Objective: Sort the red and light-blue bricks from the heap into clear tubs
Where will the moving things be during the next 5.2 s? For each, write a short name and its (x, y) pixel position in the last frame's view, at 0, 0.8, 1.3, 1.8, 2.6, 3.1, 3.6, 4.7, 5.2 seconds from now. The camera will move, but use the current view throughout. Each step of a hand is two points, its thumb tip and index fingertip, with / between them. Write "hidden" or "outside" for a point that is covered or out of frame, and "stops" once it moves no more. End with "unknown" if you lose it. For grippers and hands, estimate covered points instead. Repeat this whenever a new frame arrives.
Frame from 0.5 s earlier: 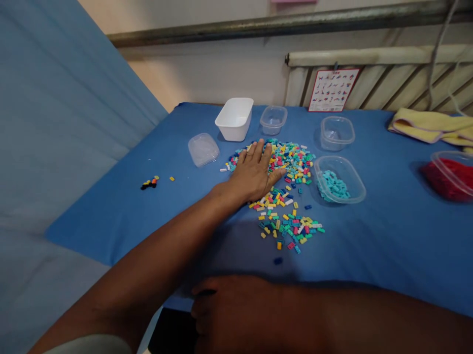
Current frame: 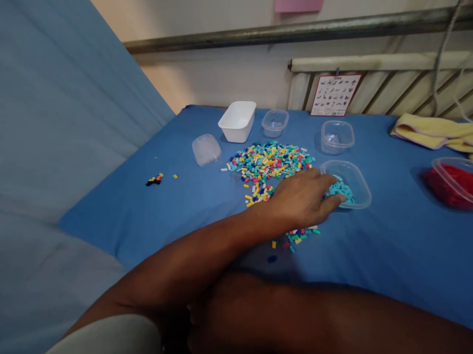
left hand: (346, 199)/(337, 184) (252, 176)/(261, 172) (247, 179)/(256, 181) (264, 183)/(271, 185) (261, 175)/(267, 174) (267, 181)/(275, 186) (249, 178)/(255, 178) (258, 185)/(258, 189) (257, 187)/(258, 192)
right hand: (187, 352)/(179, 331) (194, 344)/(206, 346) (192, 341)/(205, 344) (191, 345)/(205, 344) (195, 342)/(208, 344) (191, 345)/(206, 344) (194, 343)/(207, 343) (193, 346)/(207, 349) (192, 344)/(207, 347)

